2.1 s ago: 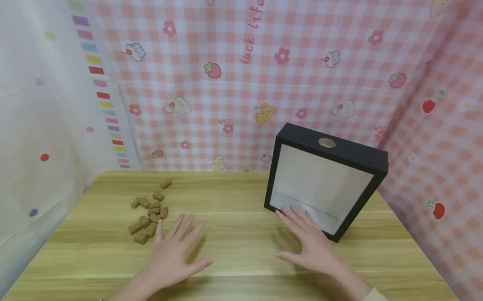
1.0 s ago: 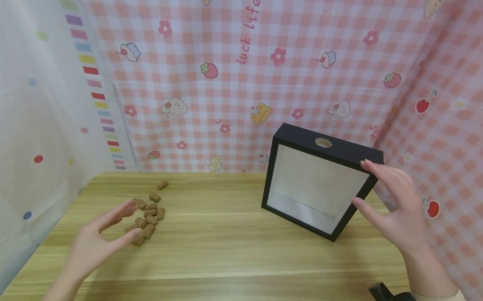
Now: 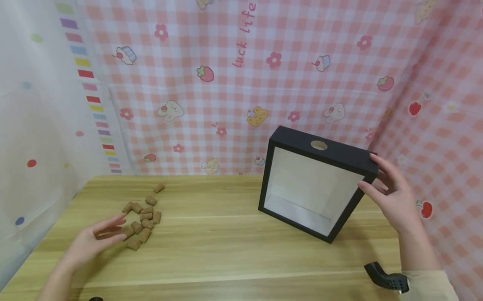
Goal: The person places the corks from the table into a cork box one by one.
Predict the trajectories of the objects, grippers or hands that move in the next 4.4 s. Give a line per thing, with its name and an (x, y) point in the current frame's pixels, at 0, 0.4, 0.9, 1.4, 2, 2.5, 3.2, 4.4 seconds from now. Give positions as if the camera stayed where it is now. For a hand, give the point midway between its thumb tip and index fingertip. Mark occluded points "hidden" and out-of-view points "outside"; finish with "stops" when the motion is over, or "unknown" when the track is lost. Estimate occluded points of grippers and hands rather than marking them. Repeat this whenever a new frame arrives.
black cork box with clear front: (315, 184) (307, 182) (287, 182) (261, 184) (240, 187) stops
brown cork: (127, 233) (127, 233) (127, 233) (127, 233) (128, 233) (123, 227) (142, 185) (219, 142)
left hand: (130, 221) (128, 224) (129, 227) (130, 228) (130, 229) (126, 223) (143, 183) (217, 137)
right hand: (359, 168) (349, 165) (327, 163) (303, 162) (283, 163) (282, 163) (282, 162) (277, 159)

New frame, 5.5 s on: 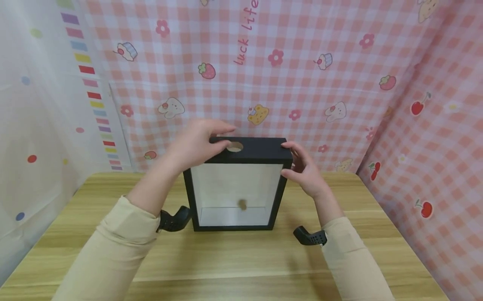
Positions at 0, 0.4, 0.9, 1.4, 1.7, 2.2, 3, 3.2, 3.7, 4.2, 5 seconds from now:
brown cork: (136, 224) (136, 224) (136, 224) (136, 224) (136, 224) (136, 224) (136, 224) (136, 224) (135, 228) (132, 226) (144, 189)
left hand: (232, 137) (187, 127) (143, 143) (137, 172) (139, 190) (139, 212) (138, 217) (138, 218) (138, 222) (132, 220) (142, 185)

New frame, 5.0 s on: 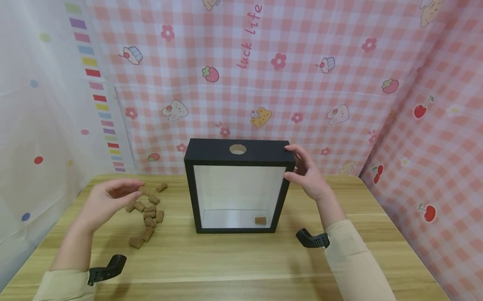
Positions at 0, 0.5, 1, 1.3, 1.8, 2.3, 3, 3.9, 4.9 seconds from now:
brown cork: (147, 191) (156, 160) (183, 141) (210, 139) (233, 137) (243, 172) (257, 219) stops
left hand: (146, 187) (154, 159) (180, 140) (205, 136) (230, 135) (239, 139) (212, 140) (170, 167) (149, 212)

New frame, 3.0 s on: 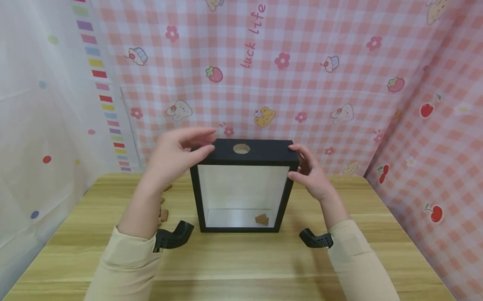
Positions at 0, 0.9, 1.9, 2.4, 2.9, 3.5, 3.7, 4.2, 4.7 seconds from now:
brown cork: (142, 240) (142, 240) (142, 240) (142, 240) (141, 241) (139, 242) (138, 240) (143, 222) (155, 207)
left hand: (216, 139) (175, 166) (154, 211) (147, 227) (146, 234) (145, 237) (143, 235) (148, 219) (159, 203)

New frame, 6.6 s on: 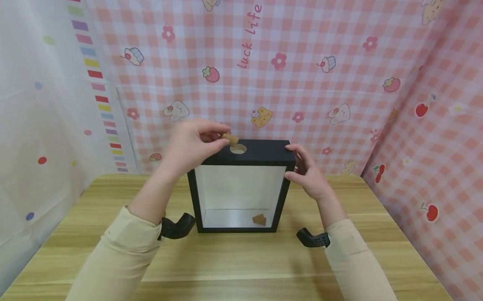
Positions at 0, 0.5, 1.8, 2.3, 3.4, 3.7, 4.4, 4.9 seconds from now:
brown cork: (230, 139) (238, 144) (209, 215) stops
left hand: (228, 137) (238, 141) (169, 149) (165, 183) (152, 226) (153, 227) (157, 231) (151, 223)

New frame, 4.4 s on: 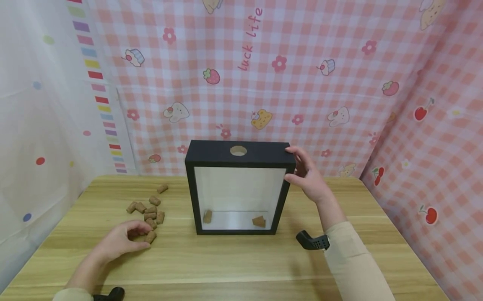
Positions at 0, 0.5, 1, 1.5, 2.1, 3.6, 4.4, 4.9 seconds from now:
brown cork: (150, 237) (149, 227) (147, 210) (151, 180) (169, 143) (231, 221) stops
left hand: (155, 233) (150, 225) (150, 206) (154, 178) (172, 144) (236, 144) (185, 140) (158, 164)

